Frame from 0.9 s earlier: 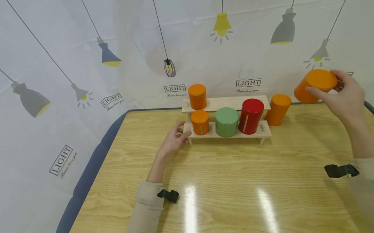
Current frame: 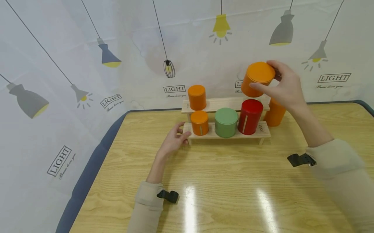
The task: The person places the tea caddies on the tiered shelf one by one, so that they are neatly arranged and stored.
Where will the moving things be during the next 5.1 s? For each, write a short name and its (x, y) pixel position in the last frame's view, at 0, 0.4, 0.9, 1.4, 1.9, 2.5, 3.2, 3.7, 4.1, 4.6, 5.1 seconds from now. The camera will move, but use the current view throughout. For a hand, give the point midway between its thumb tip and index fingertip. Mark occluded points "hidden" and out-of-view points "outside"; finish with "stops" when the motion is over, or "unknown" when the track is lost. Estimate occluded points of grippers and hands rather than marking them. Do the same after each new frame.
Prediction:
wide orange tea caddy: (257, 79) (238, 83) (226, 90) (223, 94) stops
right hand: (255, 76) (237, 79) (224, 85) (221, 90) (222, 88) (239, 76) (273, 80) (280, 94) (279, 99) (275, 103) (274, 103)

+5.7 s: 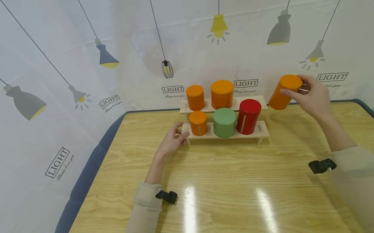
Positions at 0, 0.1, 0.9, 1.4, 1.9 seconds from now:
tall orange tea caddy: (285, 92) (284, 89) (257, 85) (250, 86) (249, 88)
right hand: (284, 85) (284, 82) (256, 77) (248, 78) (247, 81)

